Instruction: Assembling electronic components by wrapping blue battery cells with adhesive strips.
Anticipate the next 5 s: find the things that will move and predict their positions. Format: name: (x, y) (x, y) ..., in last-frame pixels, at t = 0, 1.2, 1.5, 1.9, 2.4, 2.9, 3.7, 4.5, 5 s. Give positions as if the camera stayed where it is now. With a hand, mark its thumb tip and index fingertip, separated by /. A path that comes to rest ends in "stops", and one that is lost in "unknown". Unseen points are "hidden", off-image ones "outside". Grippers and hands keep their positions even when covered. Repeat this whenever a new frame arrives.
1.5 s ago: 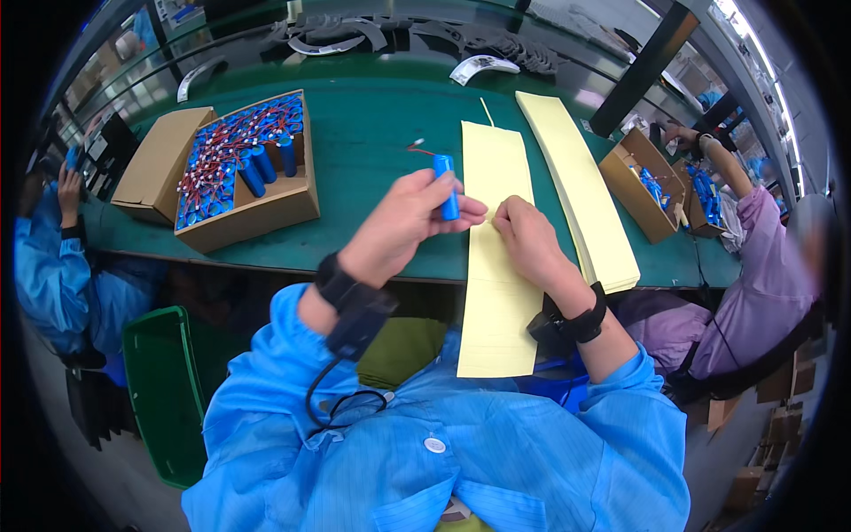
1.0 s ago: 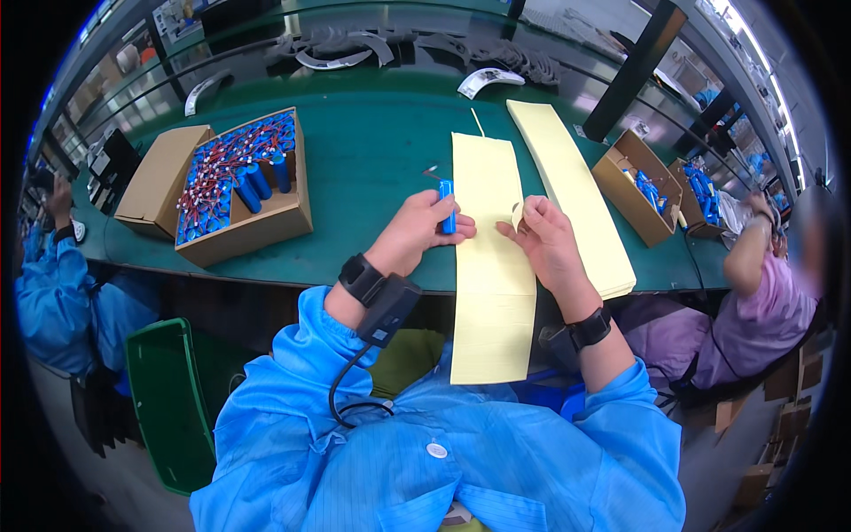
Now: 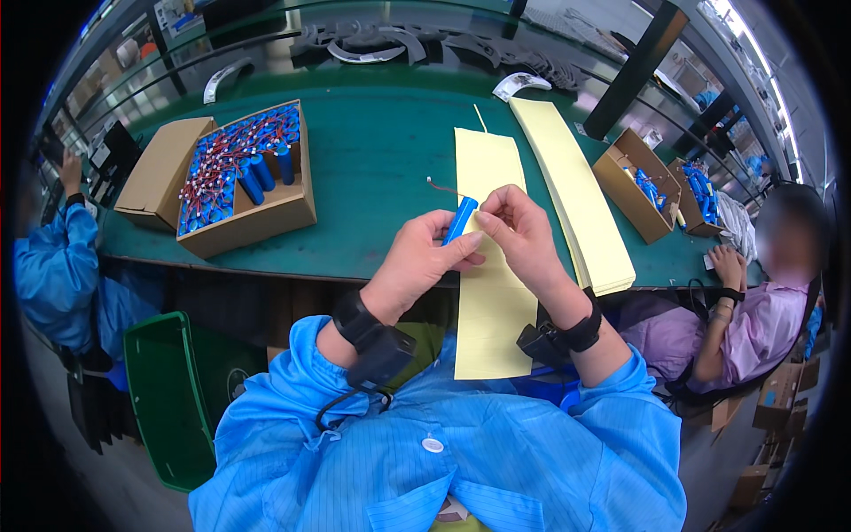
blue battery cell: (460, 222) (647, 188) (638, 177) hidden hidden hidden hidden hidden hidden
blue battery cell: (285, 164) (285, 164) (319, 164) (375, 168) (454, 215) (456, 202) (453, 212) (459, 220) (452, 211)
small yellow adhesive strip: hidden hidden hidden hidden hidden (504, 207) (472, 220) (473, 225) (465, 210)
left hand: (472, 227)/(478, 232) (277, 167)/(273, 173) (295, 158)/(278, 165) (376, 173)/(380, 176) (449, 227)/(439, 224) (454, 213)/(445, 213) (449, 207)/(462, 216) (455, 214)/(468, 222) (468, 221)/(460, 216)
right hand: (481, 216)/(489, 215) (656, 193)/(657, 183) (641, 180)/(642, 179) (479, 238)/(484, 231) (482, 231)/(488, 229) (518, 196)/(519, 197) (482, 210)/(491, 205) (481, 210)/(487, 210) (505, 186)/(525, 161)

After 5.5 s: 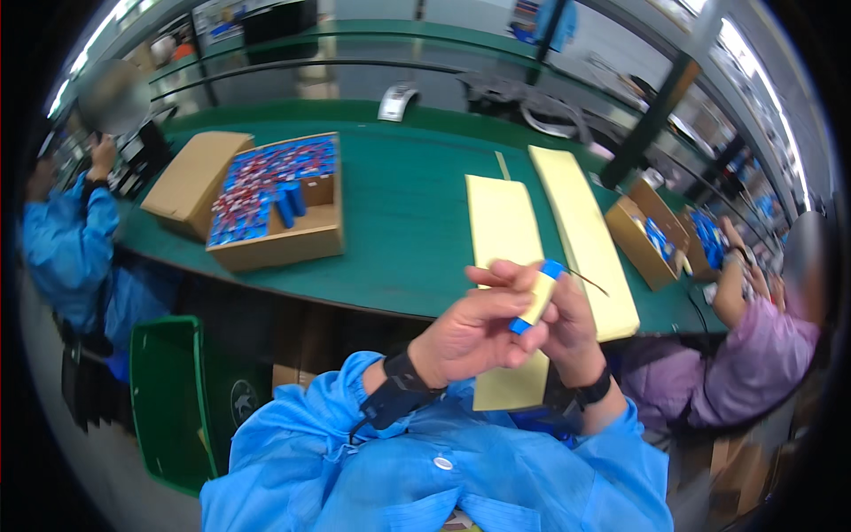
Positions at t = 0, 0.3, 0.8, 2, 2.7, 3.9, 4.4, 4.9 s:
yellow adhesive strip sheet: (507, 259) (507, 259) (507, 259) (535, 281) (525, 283) (518, 259) stops
blue battery cell: (536, 297) (673, 217) (658, 235) hidden hidden hidden hidden hidden
blue battery cell: hidden hidden hidden (531, 288) (495, 260) (500, 272) (503, 285) (502, 263)
small yellow adhesive strip: hidden hidden hidden hidden hidden (570, 244) (517, 288) (514, 263)
left hand: (522, 289)/(552, 307) (442, 253)/(449, 234) (311, 200)/(305, 205) (539, 291)/(536, 297) (505, 258)/(502, 262) (513, 264)/(508, 270) (506, 260)/(526, 278) (515, 273)/(516, 268)
right hand: (565, 278)/(504, 275) (671, 220)/(667, 211) (667, 238)/(668, 228) (544, 339)/(558, 308) (545, 299)/(547, 290) (579, 236)/(584, 234) (524, 273)/(530, 272) (552, 249)/(563, 233)

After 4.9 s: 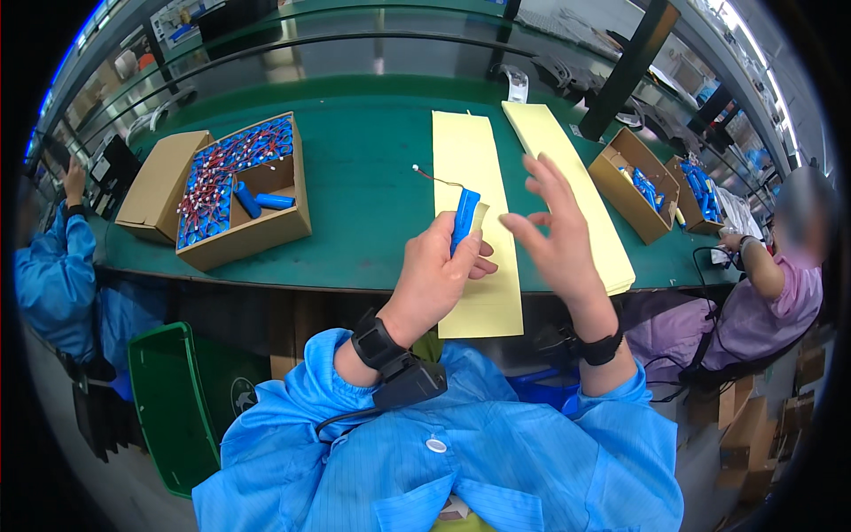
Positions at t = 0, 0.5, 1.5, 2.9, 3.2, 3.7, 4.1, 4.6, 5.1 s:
blue battery cell: (464, 222) (521, 279) hidden hidden hidden hidden hidden hidden hidden
blue battery cell: (274, 201) (274, 201) hidden (450, 229) (451, 238) (457, 241) (450, 217) (503, 256) (609, 183)
small yellow adhesive strip: (477, 221) (527, 275) hidden hidden hidden hidden hidden hidden hidden
small yellow adhesive strip: hidden hidden hidden (487, 226) (473, 235) (470, 238) (461, 218) (509, 255) hidden
left hand: (478, 231)/(482, 226) (503, 276)/(540, 286) (267, 196)/(276, 179) (443, 206)/(459, 206) (444, 220)/(460, 218) (460, 223)/(475, 219) (464, 226)/(464, 219) (512, 264)/(525, 257) (490, 268)/(487, 249)
right hand: (517, 201)/(528, 182) (558, 261)/(488, 262) (574, 216)/(569, 197) (498, 209)/(502, 208) (476, 220)/(482, 218) (473, 222)/(480, 223) (473, 227)/(480, 208) (526, 228)/(484, 228) (613, 168)/(595, 159)

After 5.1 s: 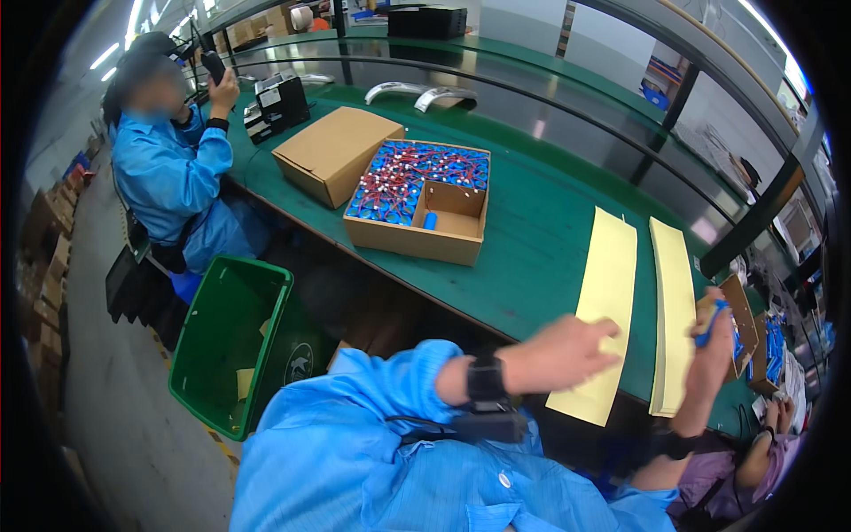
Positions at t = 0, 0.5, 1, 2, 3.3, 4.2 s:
blue battery cell: (431, 221) (485, 238) (551, 260) (588, 312) (578, 311) (685, 338)
small yellow adhesive strip: hidden hidden hidden (615, 332) (590, 313) hidden
left hand: (611, 357)/(611, 342) (449, 221)/(441, 211) (563, 254)/(560, 261) (592, 306)/(599, 316) (586, 318)/(582, 323) (624, 376)/(622, 352)
right hand: (719, 312)/(709, 299) (738, 333)/(745, 326) (607, 327)/(611, 322) (632, 320)/(637, 317) (598, 322)/(622, 278) (699, 325)/(684, 320)

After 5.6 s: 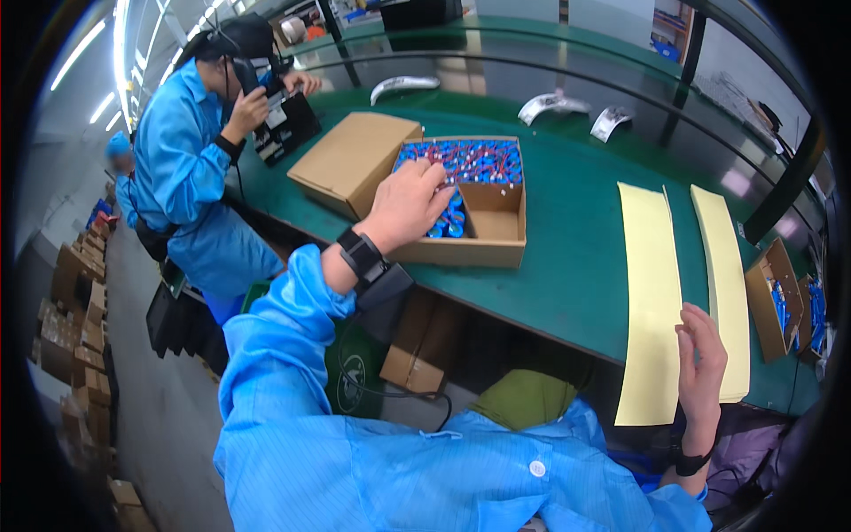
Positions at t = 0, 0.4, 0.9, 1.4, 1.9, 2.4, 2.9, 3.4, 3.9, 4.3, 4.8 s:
bunch of blue battery cells: (432, 215) (426, 214) (424, 203) (421, 153) (562, 236) (574, 232) (593, 227) stops
blue battery cell: hidden hidden hidden hidden hidden (606, 333) (612, 362) (619, 308) (626, 304) (626, 307) (637, 313)
small yellow adhesive strip: hidden hidden hidden hidden hidden hidden hidden hidden hidden (642, 300) (668, 325)
left hand: (451, 191)/(437, 184) (445, 177)/(431, 180) (439, 144)/(425, 149) (439, 65)/(426, 80) (619, 180)/(598, 186) (611, 194)/(594, 184) (607, 362)/(648, 317) (625, 312)/(619, 314) (628, 309)/(623, 315) (628, 309)/(621, 313) (636, 303)/(647, 312)
right hand: (688, 332)/(687, 314) (700, 333)/(701, 317) (705, 337)/(706, 321) (700, 334)/(700, 316) (689, 348)/(690, 333) (583, 393)/(578, 358) (608, 378)/(612, 358) (661, 331)/(663, 317) (653, 311)/(656, 311) (650, 305)/(657, 300) (681, 310)/(688, 302)

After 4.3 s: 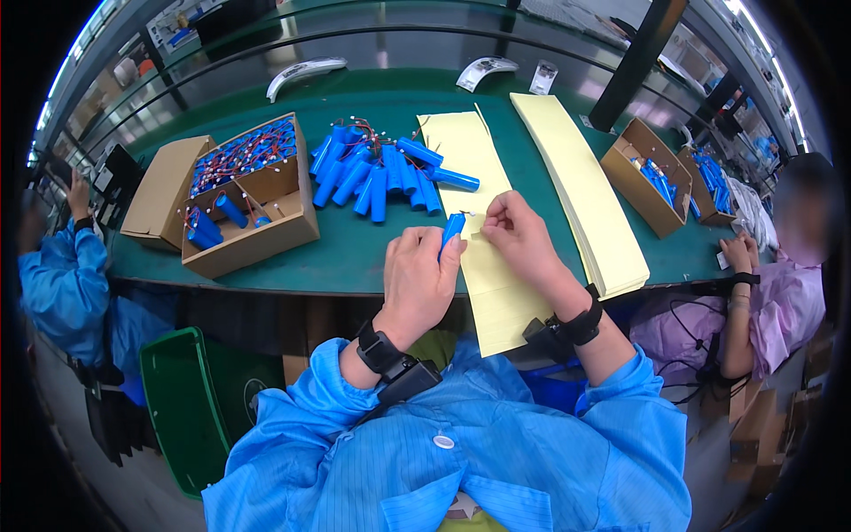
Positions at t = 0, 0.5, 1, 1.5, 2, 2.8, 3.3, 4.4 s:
blue battery cell: (451, 237) (457, 240) (464, 248) (443, 243) (521, 300) hidden hidden hidden
blue battery cell: (455, 180) (455, 180) (455, 180) (455, 180) (455, 180) (453, 177) (452, 174) (485, 223)
small yellow adhesive strip: (475, 223) (501, 241) (482, 246) (453, 239) (525, 296) hidden hidden hidden
left hand: (452, 239)/(451, 244) (449, 230)/(473, 234) (458, 236)/(483, 234) (462, 250)/(466, 242) (516, 292)/(545, 310) (451, 139)/(456, 124) (439, 176)/(452, 186) (465, 226)/(499, 229)
right hand: (486, 226)/(493, 217) (511, 219)/(519, 209) (494, 225)/(507, 215) (507, 212)/(526, 172) (551, 268)/(507, 277) (617, 174)/(613, 158) (477, 233)/(482, 232) (517, 216)/(523, 214)

